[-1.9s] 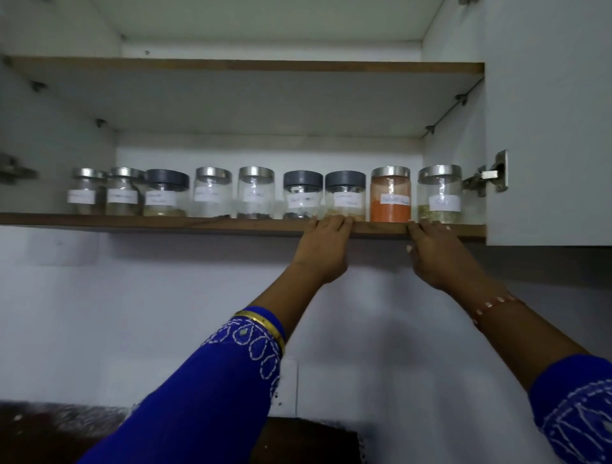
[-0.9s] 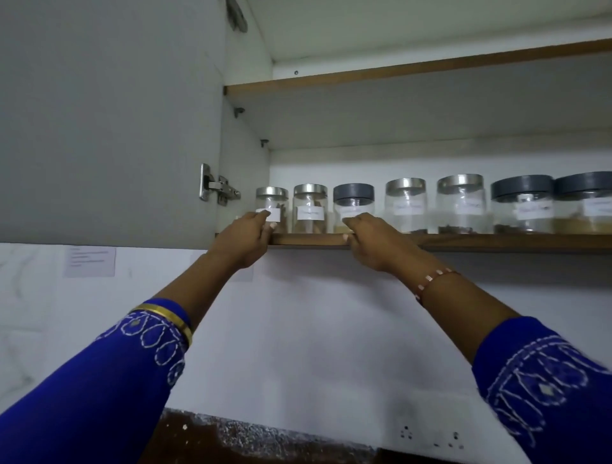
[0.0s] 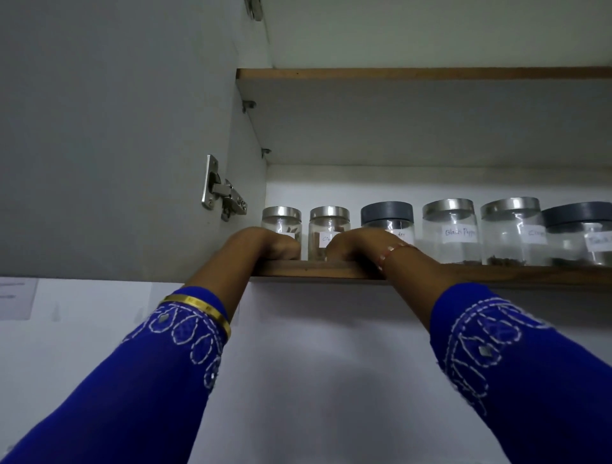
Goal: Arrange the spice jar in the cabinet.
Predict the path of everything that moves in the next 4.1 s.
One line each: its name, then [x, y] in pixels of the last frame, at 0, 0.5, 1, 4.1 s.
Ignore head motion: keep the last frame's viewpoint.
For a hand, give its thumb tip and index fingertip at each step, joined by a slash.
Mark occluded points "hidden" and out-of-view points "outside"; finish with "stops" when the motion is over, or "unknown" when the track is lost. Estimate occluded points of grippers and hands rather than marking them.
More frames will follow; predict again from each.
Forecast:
grey-lidded jar of pale powder: [387, 225] [387, 225] [387, 225] [387, 240]
steel-lidded black pepper jar: [450, 232] [450, 232] [450, 232] [432, 240]
left hand: [284, 262]/[285, 274] [292, 257]/[289, 259] [296, 267]/[288, 272] [395, 253]/[380, 254]
right hand: [327, 265]/[331, 265] [336, 251]/[342, 256] [340, 270]/[348, 271] [474, 267]/[467, 276]

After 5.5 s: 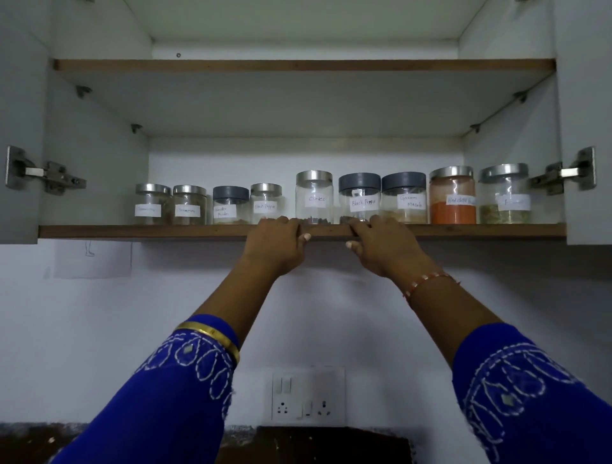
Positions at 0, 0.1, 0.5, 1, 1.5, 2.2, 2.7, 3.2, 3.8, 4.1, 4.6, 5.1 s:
grey-lidded black pepper jar: [360, 197] [360, 197] [360, 197] [359, 198] [351, 201] [340, 202] stops
grey-lidded garam masala jar: [404, 197] [404, 197] [404, 197] [404, 197] [404, 197] [404, 197] [404, 197] [404, 197] [410, 198] [402, 198] [399, 201] [392, 202]
jar of red chilli powder: [452, 195] [452, 195] [452, 195] [452, 195] [452, 195] [452, 195] [452, 195] [452, 195] [456, 196] [454, 198] [438, 201] [421, 203]
left hand: [306, 229]/[292, 228] [304, 230]/[292, 228] [308, 229]/[295, 225] [331, 217]/[323, 211] [325, 225]/[323, 238] [313, 229]/[312, 237] [327, 218]/[324, 218] [340, 217]/[333, 222] [444, 224]/[426, 222] [439, 216]/[423, 225] [419, 230]/[425, 233] [418, 222]/[413, 226]
right hand: [347, 239]/[353, 216] [348, 238]/[352, 214] [351, 228]/[363, 221] [365, 210]/[362, 217] [352, 222]/[350, 228] [351, 224]/[360, 225] [360, 215]/[364, 220] [403, 222]/[401, 224] [464, 212]/[456, 211] [454, 209]/[446, 209] [438, 220]/[432, 220] [425, 227]/[427, 224]

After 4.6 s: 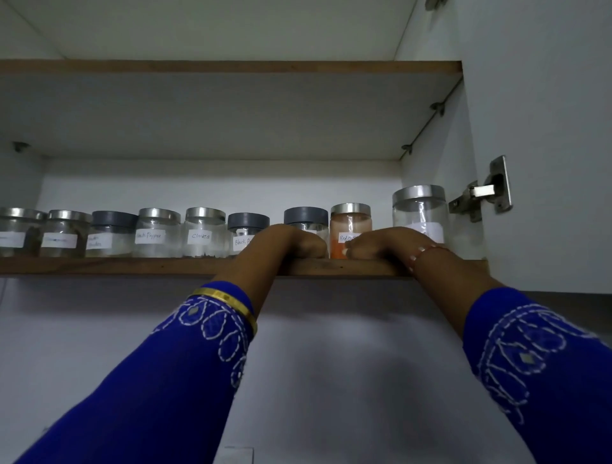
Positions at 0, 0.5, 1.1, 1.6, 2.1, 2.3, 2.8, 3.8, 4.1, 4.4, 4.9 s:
steel-lidded jar of green spice: [421, 216] [421, 216] [421, 216] [421, 216] [421, 224] [417, 224] [403, 231] [397, 234] stops
left hand: [314, 266]/[317, 271] [320, 256]/[312, 262] [321, 240]/[319, 249] [354, 249]/[342, 257] [395, 252]/[395, 271] [391, 253]/[391, 265] [381, 261]/[383, 266] [378, 249]/[366, 262] [330, 279]/[330, 264] [215, 291]/[229, 254] outside/[27, 224]
right hand: [347, 254]/[348, 253] [349, 263]/[356, 259] [358, 243]/[360, 250] [411, 252]/[405, 257] [423, 245]/[422, 252] [423, 252]/[417, 251] [413, 266]/[417, 265] [412, 249]/[420, 265] [391, 272]/[400, 263] [288, 293]/[310, 257] [76, 302]/[113, 245]

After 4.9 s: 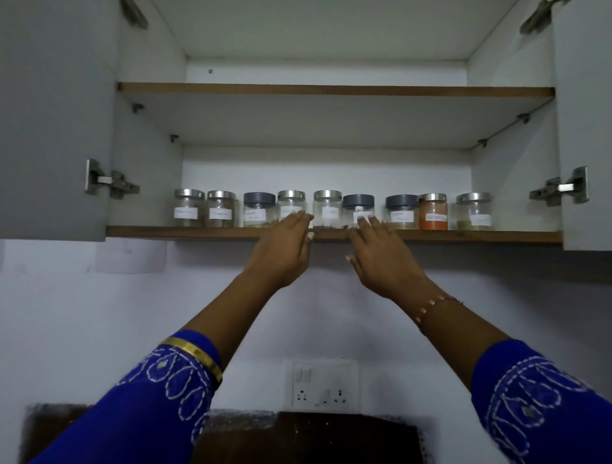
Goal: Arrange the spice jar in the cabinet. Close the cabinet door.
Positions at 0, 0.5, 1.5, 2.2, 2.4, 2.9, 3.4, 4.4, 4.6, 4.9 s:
wood-grain cabinet door: [54, 120] [54, 120] outside outside outside outside [196, 50] [206, 143] [202, 153] [198, 166]
left hand: [308, 231]/[311, 210] [234, 212]/[239, 184] unknown
right hand: [346, 254]/[350, 222] [293, 242]/[302, 200] outside unknown

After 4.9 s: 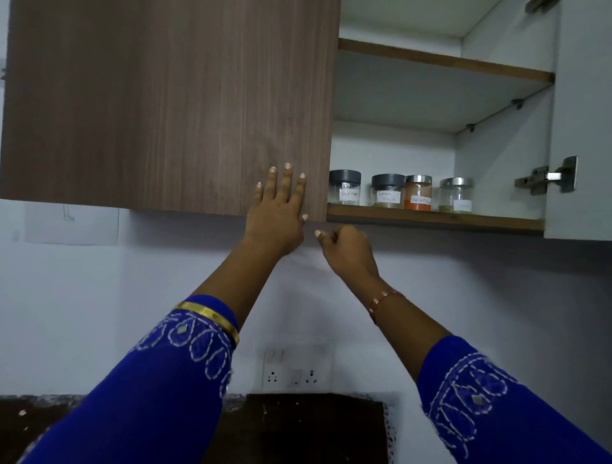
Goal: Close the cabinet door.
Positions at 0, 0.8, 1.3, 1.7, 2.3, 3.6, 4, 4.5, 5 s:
wood-grain cabinet door: [167, 105] [200, 62] stops
wood-grain cabinet door with white mark: [583, 120] [583, 120] outside outside outside outside [545, 88] [500, 110] [469, 122]
left hand: [305, 210]/[299, 168] outside outside unknown
right hand: [318, 228]/[330, 249] outside outside outside outside [435, 187]/[468, 131] [358, 208]/[383, 157] [344, 210]/[355, 170] [344, 215]/[346, 177]

